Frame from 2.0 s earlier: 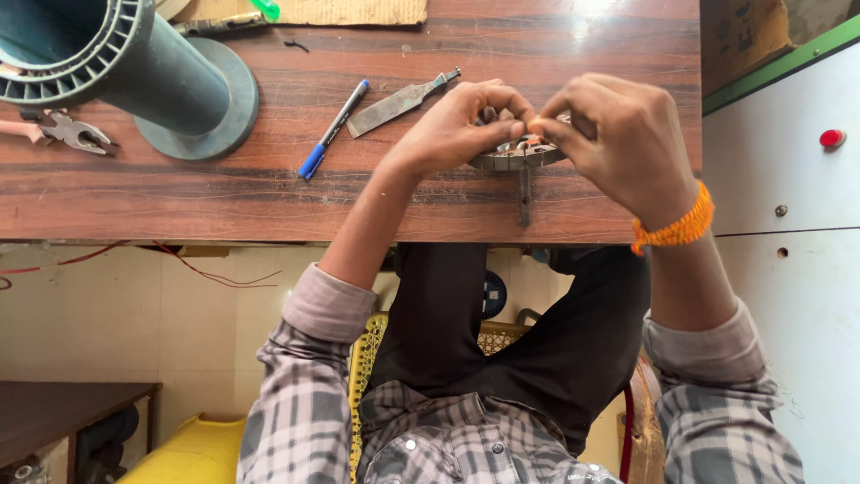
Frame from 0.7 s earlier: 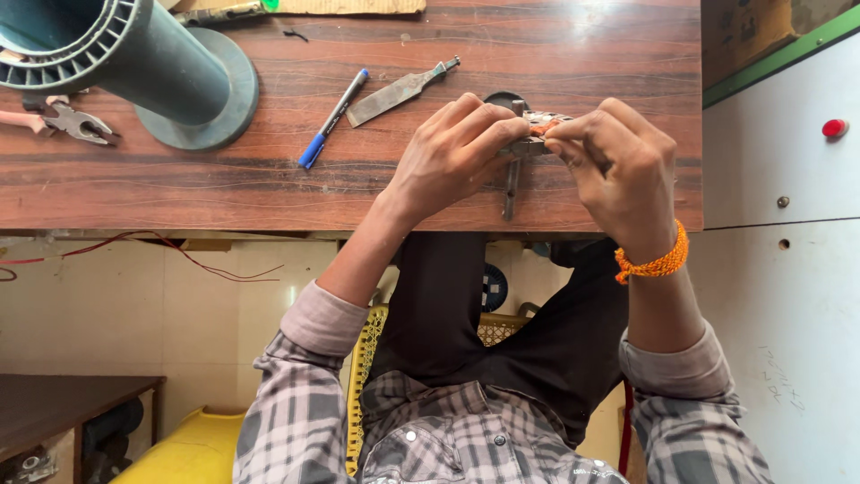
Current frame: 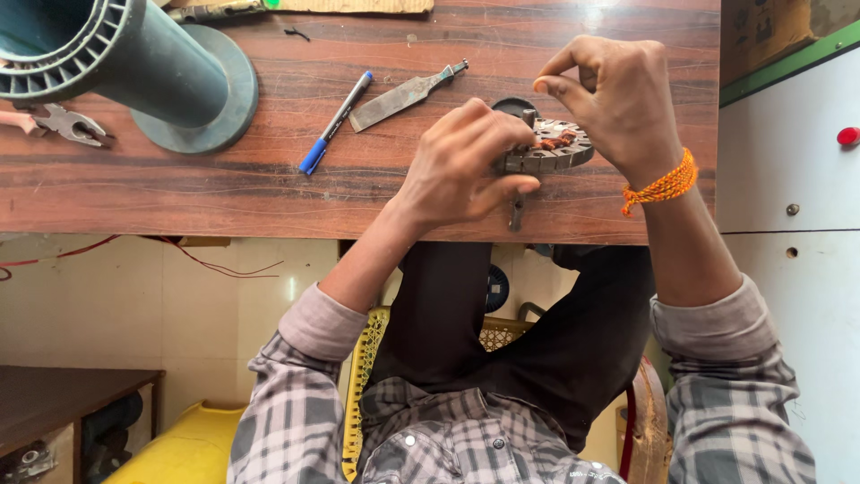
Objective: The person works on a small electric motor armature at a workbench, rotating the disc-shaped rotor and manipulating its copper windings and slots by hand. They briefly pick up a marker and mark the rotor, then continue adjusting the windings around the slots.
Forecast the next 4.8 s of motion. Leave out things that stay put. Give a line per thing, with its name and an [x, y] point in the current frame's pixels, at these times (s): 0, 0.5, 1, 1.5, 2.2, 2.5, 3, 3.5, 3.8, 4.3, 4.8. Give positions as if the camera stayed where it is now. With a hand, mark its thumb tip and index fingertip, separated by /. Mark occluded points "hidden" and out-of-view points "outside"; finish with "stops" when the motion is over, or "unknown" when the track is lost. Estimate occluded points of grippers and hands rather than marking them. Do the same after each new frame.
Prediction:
left hand: [538, 170]/[531, 128] [532, 129]/[536, 127] [525, 142]/[537, 133] [532, 168]/[556, 126] [525, 164]/[536, 135] [531, 161]/[537, 129] stops
right hand: [542, 80]/[551, 77] [542, 119]/[556, 109] [519, 186]/[533, 180] [581, 186]/[584, 180] [570, 154]/[579, 156] [578, 141]/[588, 144] [580, 142]/[589, 140] [581, 154]/[588, 151] [574, 148]/[582, 145] [582, 151]/[591, 151] [585, 126]/[588, 128]

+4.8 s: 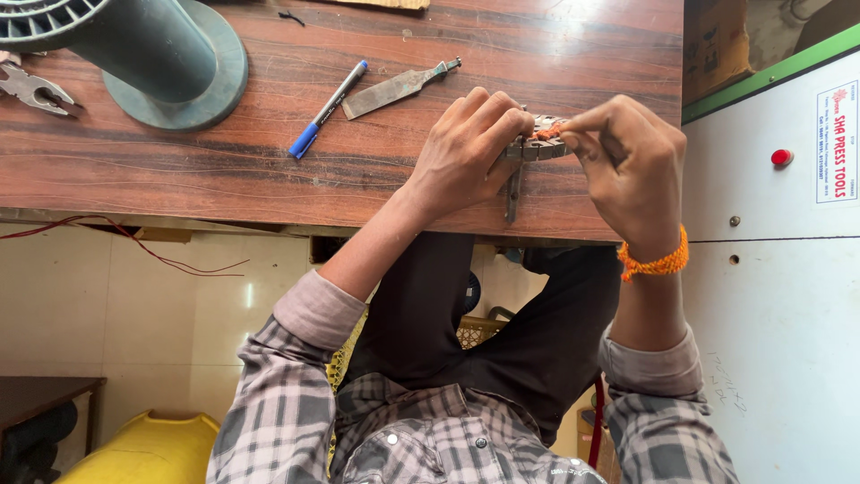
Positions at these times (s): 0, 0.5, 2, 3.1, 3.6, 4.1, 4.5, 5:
left hand: [516, 156]/[527, 125] [543, 149]/[519, 119] [529, 160]/[544, 120] [513, 155]/[527, 134] [535, 117]/[511, 46] [519, 138]/[523, 132] [525, 123]/[537, 118] [515, 157]/[538, 128]
right hand: [570, 125]/[573, 127] [531, 96]/[545, 86] [562, 191]/[554, 187] [542, 94]/[544, 91] [544, 64]/[551, 64] [528, 152]/[537, 139] [512, 196]/[516, 189] [583, 172]/[592, 167]

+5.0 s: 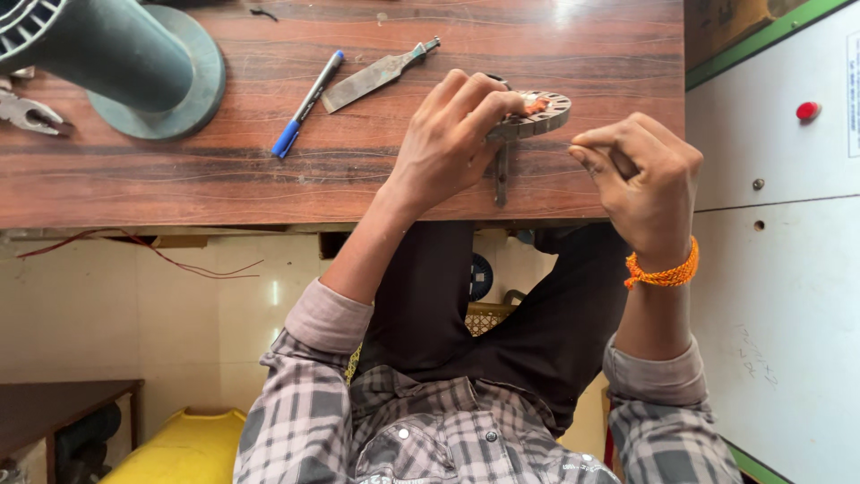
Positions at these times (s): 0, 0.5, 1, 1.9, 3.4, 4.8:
left hand: [503, 135]/[521, 101] [508, 136]/[524, 98] [532, 92]/[506, 69] [512, 104]/[520, 97] [501, 137]/[514, 106] [509, 108]/[519, 100]
right hand: [575, 145]/[584, 138] [558, 95]/[564, 94] [535, 67]/[548, 61] [513, 171]/[517, 170] [550, 84]/[562, 88] [507, 182]/[508, 174]

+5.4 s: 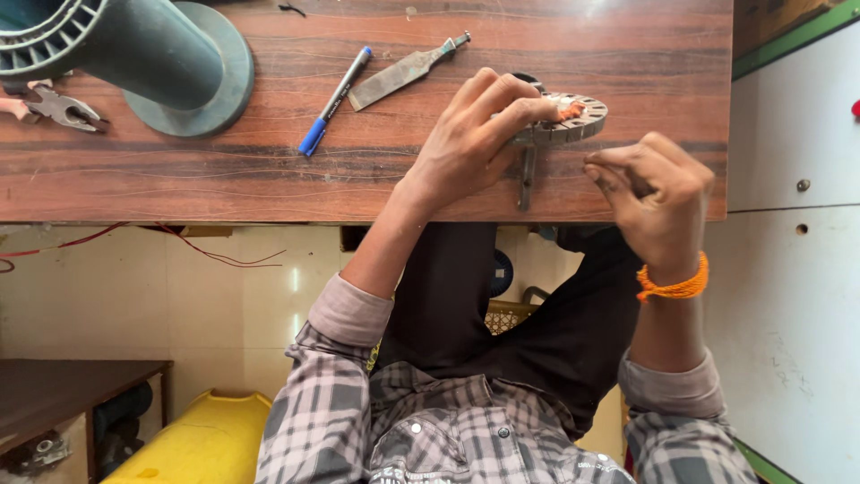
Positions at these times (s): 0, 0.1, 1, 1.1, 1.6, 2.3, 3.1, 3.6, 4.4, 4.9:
left hand: [526, 138]/[556, 107] [523, 137]/[553, 108] [533, 136]/[556, 104] [535, 134]/[556, 102] [552, 90]/[534, 36] [536, 116]/[544, 109] [538, 143]/[556, 108] [541, 142]/[562, 104] [540, 146]/[565, 105] [548, 145]/[570, 100]
right hand: [587, 164]/[594, 158] [592, 162]/[601, 156] [576, 115]/[588, 116] [579, 109]/[590, 113] [565, 59]/[574, 57] [533, 173]/[544, 165] [601, 160]/[613, 162] [582, 123]/[595, 130] [597, 99]/[602, 95] [569, 52]/[577, 45]

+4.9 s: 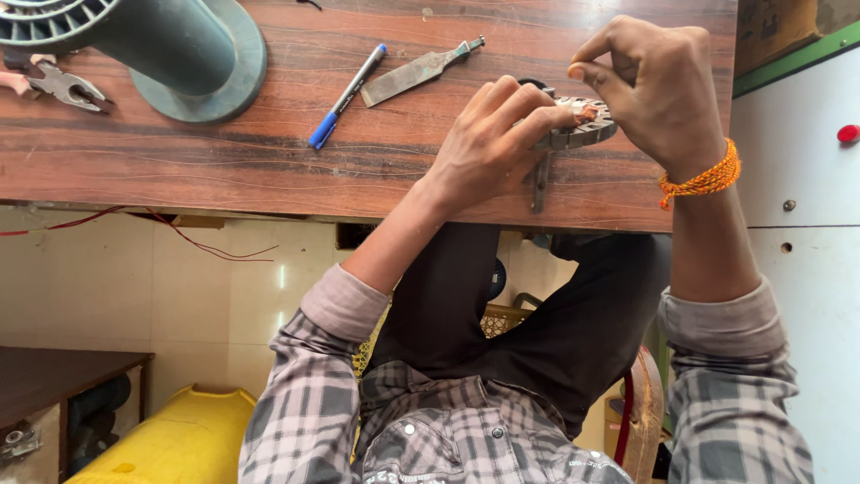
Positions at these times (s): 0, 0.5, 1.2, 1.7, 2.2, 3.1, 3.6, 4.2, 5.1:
left hand: [550, 153]/[576, 109] [564, 99]/[566, 88] [550, 116]/[552, 110] [552, 149]/[579, 111] [548, 148]/[568, 112] [548, 148]/[574, 110] [563, 92]/[541, 39] [552, 119]/[558, 117] [543, 122]/[544, 117]
right hand: [577, 63]/[585, 57] [571, 83]/[589, 75] [544, 181]/[548, 176] [612, 174]/[607, 172] [610, 120]/[609, 120] [634, 110]/[644, 121] [577, 68]/[581, 62] [556, 140]/[572, 128] [543, 185]/[545, 182]

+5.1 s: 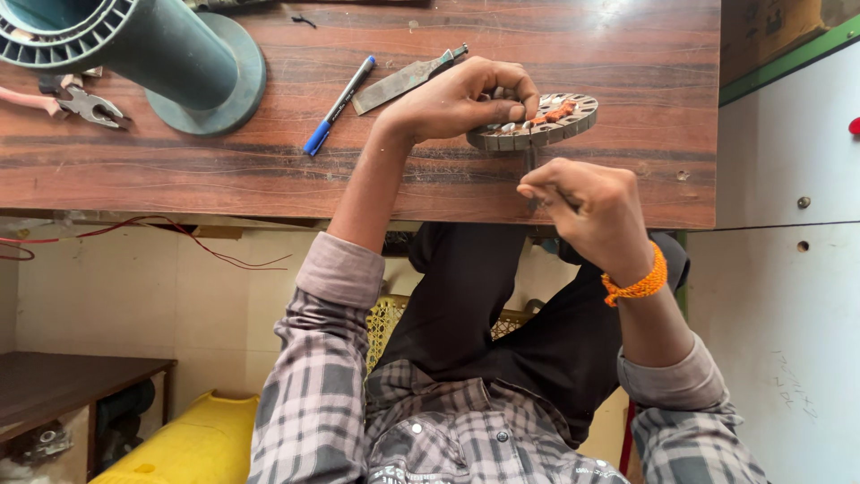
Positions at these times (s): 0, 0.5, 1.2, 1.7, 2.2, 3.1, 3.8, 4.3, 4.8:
left hand: [528, 122]/[530, 118] [538, 163]/[549, 114] [518, 156]/[530, 118] [537, 169]/[533, 120] [532, 114]/[538, 111] [523, 121]/[535, 121] [533, 150]/[546, 111] [530, 148]/[535, 118] [544, 94]/[523, 70]
right hand: [529, 184]/[531, 181] [558, 198]/[554, 190] [569, 147]/[580, 144] [560, 51]/[560, 52] [548, 59]/[556, 60] [526, 164]/[535, 158] [598, 162]/[601, 164] [576, 122]/[583, 122] [551, 77]/[567, 74]

